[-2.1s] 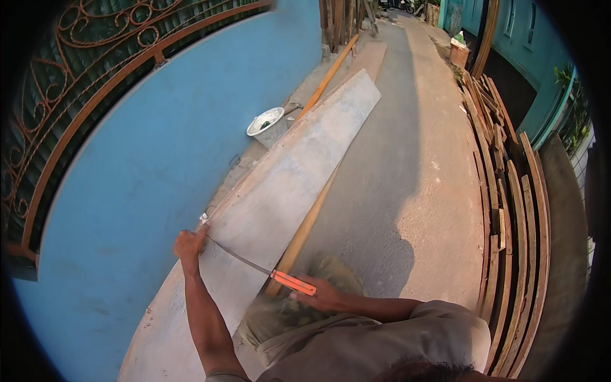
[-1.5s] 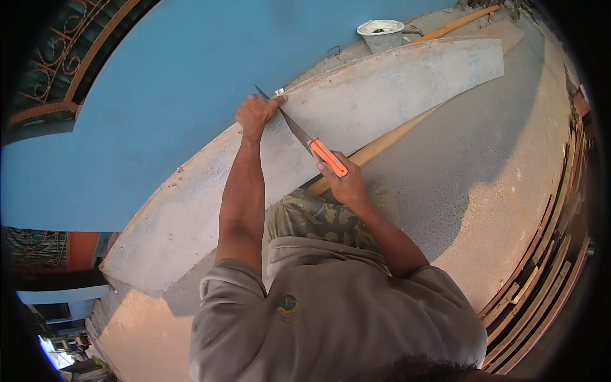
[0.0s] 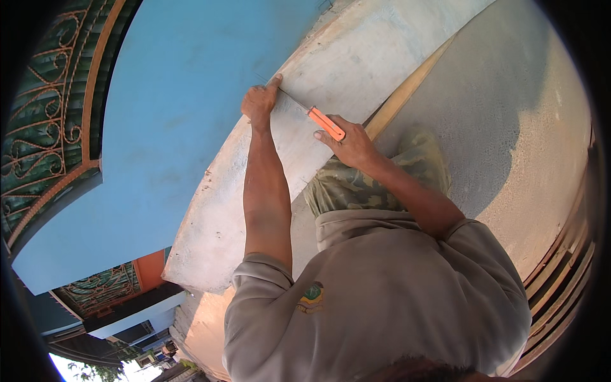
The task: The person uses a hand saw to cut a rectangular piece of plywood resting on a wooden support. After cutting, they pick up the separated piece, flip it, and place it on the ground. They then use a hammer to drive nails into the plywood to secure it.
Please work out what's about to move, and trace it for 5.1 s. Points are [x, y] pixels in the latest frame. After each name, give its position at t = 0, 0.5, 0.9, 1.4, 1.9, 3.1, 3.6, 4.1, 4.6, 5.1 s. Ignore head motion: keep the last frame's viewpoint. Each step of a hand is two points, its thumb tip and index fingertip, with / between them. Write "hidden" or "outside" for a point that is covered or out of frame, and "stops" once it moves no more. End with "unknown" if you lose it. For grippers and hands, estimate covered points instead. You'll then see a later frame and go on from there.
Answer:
hand saw with orange handle: [304, 108] [302, 104] [332, 133] [368, 109] [385, 144] [300, 103] [314, 114] [313, 106] [385, 117] [363, 146]
long whitish plywood sheet: [313, 91] [316, 89] [315, 98] [317, 96] [311, 106] [315, 100] [318, 105] [322, 98] [342, 75] [341, 74]
left hand: [282, 77]/[265, 92] [284, 76]/[269, 92] [283, 82]/[268, 97] [285, 83]/[269, 96] [279, 80]/[258, 92] [289, 83]/[268, 95] [292, 84]/[272, 93] [295, 80]/[275, 89] [280, 90]/[261, 94] [277, 80]/[261, 86]
right hand: [322, 137]/[329, 123] [322, 129]/[326, 116] [353, 171]/[358, 150] [396, 166]/[401, 144] [423, 196]/[424, 173] [316, 128]/[324, 117] [337, 143]/[341, 129] [325, 129]/[336, 121] [424, 121]/[426, 114] [393, 190]/[394, 169]

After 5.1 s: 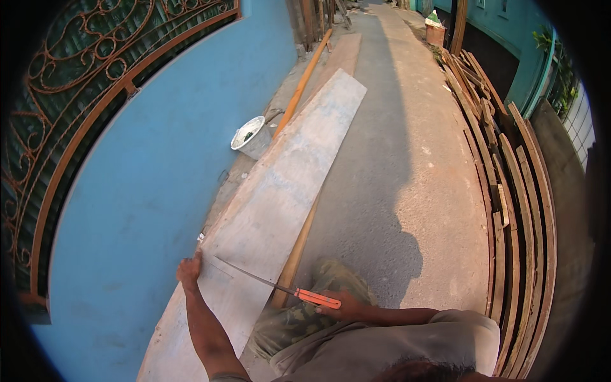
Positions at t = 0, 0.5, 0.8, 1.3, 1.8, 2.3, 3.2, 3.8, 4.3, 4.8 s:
hand saw with orange handle: [281, 287] [280, 299] [238, 278] [226, 271] [227, 272] [225, 270] [282, 296] [250, 282] [256, 288] [254, 285]
long whitish plywood sheet: [248, 237] [236, 268] [235, 259] [248, 241] [247, 243] [247, 242] [233, 274] stops
left hand: [199, 250]/[186, 256] [204, 256]/[191, 263] [207, 254]/[193, 261] [215, 262]/[197, 266] stops
right hand: [318, 309]/[312, 295] [323, 320]/[318, 302] [260, 292]/[262, 283] [243, 284]/[248, 277] [244, 287]/[248, 279] [248, 287]/[254, 280] [321, 313]/[316, 298] [275, 296]/[277, 290] [284, 300]/[283, 292] [281, 300]/[282, 293]

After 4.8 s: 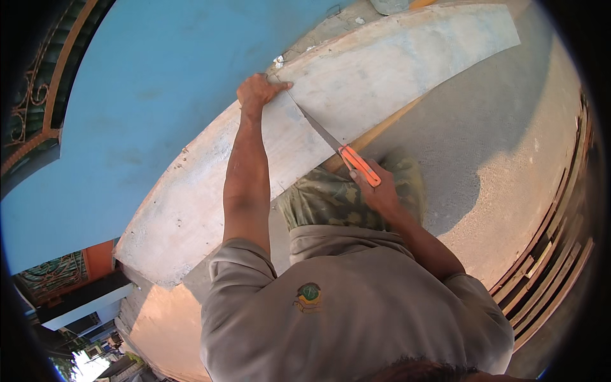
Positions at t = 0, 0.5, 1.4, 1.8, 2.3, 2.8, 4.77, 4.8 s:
hand saw with orange handle: [330, 140] [334, 145] [359, 176] [338, 151] [326, 138] [328, 139] [319, 128] [320, 133]
right hand: [354, 174]/[356, 166] [359, 176]/[361, 166] [386, 212]/[388, 196] [365, 175]/[368, 169] [342, 163]/[346, 154] [348, 160]/[353, 157] [333, 147]/[339, 146] [331, 149]/[337, 148]

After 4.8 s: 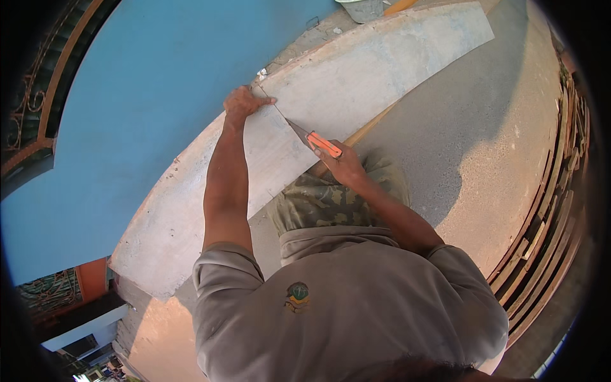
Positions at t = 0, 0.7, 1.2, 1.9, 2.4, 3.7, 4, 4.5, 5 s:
hand saw with orange handle: [306, 138] [349, 180] [349, 182] [302, 130] [306, 136] [361, 194] [322, 152] [328, 161] [326, 158]
right hand: [318, 151]/[323, 150] [373, 211]/[373, 194] [376, 217]/[375, 201] [310, 151]/[316, 150] [318, 158]/[325, 158] [380, 225]/[379, 211] [332, 173]/[337, 172] [341, 189]/[345, 180] [338, 184]/[343, 178]

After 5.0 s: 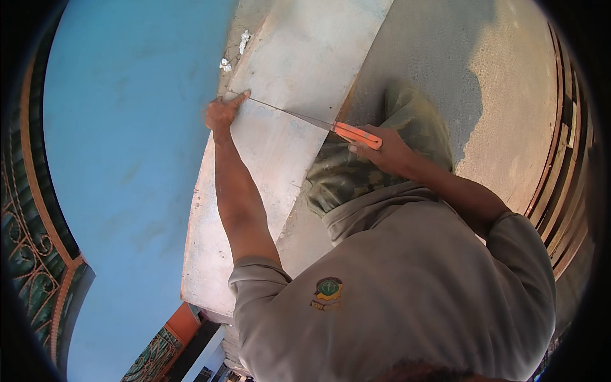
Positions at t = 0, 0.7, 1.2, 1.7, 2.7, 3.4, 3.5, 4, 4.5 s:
hand saw with orange handle: [327, 126] [379, 157] [383, 163] [345, 144] [329, 134] [309, 137] [310, 137] [287, 136] [275, 146]
left hand: [249, 97]/[217, 100] [249, 96]/[225, 104] [249, 97]/[228, 107] [248, 101]/[227, 101] [255, 98]/[237, 101] [261, 99]/[248, 101] [265, 99]/[251, 100] [271, 112]/[253, 114] [237, 174]/[215, 188]
right hand: [353, 150]/[357, 138] [420, 185]/[413, 164] [421, 199]/[418, 176] [377, 169]/[378, 152] [361, 144]/[367, 142] [344, 157]/[338, 140] [346, 157]/[343, 141] [303, 136]/[306, 120] [283, 141]/[278, 115]

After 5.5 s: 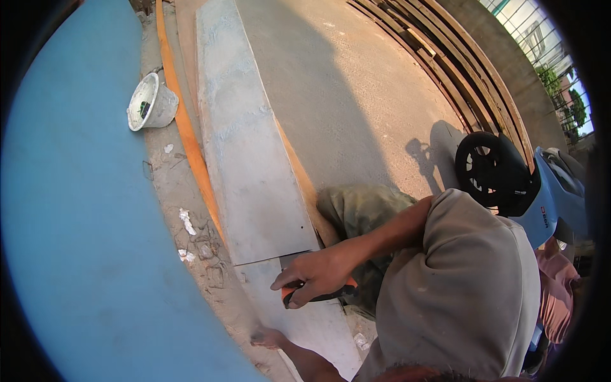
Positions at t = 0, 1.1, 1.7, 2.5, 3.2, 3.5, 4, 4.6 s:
hand saw with orange handle: [298, 265] [309, 274] [323, 246] [347, 248] [344, 243] [321, 250] [314, 251] [352, 246]
long whitish plywood sheet: [269, 244] [266, 248] [272, 255] [265, 249] [267, 250] [265, 254] [270, 239] [262, 229]
left hand: [255, 327]/[251, 340] [253, 329]/[250, 340] [329, 261]/[319, 273] [304, 255]/[280, 262] [305, 251]/[283, 255] [308, 254]/[284, 258] [297, 278]/[275, 297] [292, 263]/[293, 249]
right hand: [294, 305]/[284, 290] [284, 306]/[278, 295] [330, 237]/[309, 235] [376, 227]/[357, 222] [372, 219]/[354, 216] [343, 235]/[325, 231] [325, 253]/[304, 240] [382, 232]/[356, 213]

